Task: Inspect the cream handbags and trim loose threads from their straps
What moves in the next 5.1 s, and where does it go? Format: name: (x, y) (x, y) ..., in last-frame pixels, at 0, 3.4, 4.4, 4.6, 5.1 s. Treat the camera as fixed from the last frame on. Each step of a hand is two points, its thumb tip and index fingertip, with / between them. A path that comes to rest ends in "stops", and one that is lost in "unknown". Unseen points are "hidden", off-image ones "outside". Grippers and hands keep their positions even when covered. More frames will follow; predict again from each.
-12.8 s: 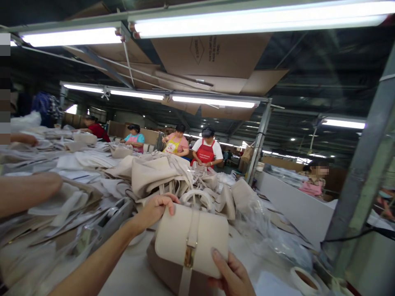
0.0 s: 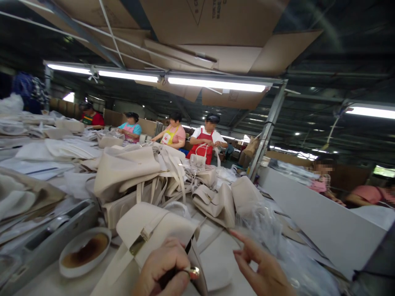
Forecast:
cream handbag with gold clasp: (157, 247) outside outside outside outside
left hand: (189, 275)/(185, 287) (138, 236)/(153, 228) (152, 223)/(155, 231) (135, 259)/(145, 267) outside

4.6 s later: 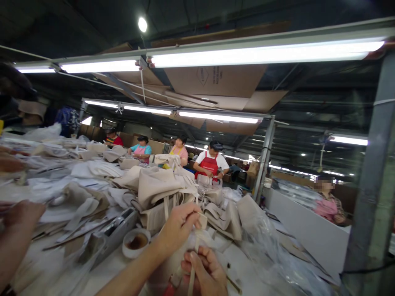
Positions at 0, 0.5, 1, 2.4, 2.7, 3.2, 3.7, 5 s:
cream handbag with gold clasp: (184, 263) (186, 277) (184, 273) (188, 272) (188, 269) (195, 265) (190, 273) hidden
left hand: (197, 216)/(200, 222) (192, 254)/(187, 248) (185, 255)/(184, 253) (188, 268)/(188, 260) (187, 253)/(181, 247) (190, 235)/(181, 236) (195, 252)/(187, 260) unknown
right hand: (194, 248)/(195, 251) (190, 254)/(187, 250) (188, 251)/(189, 239) (189, 257)/(188, 257) (186, 263)/(186, 269) unknown

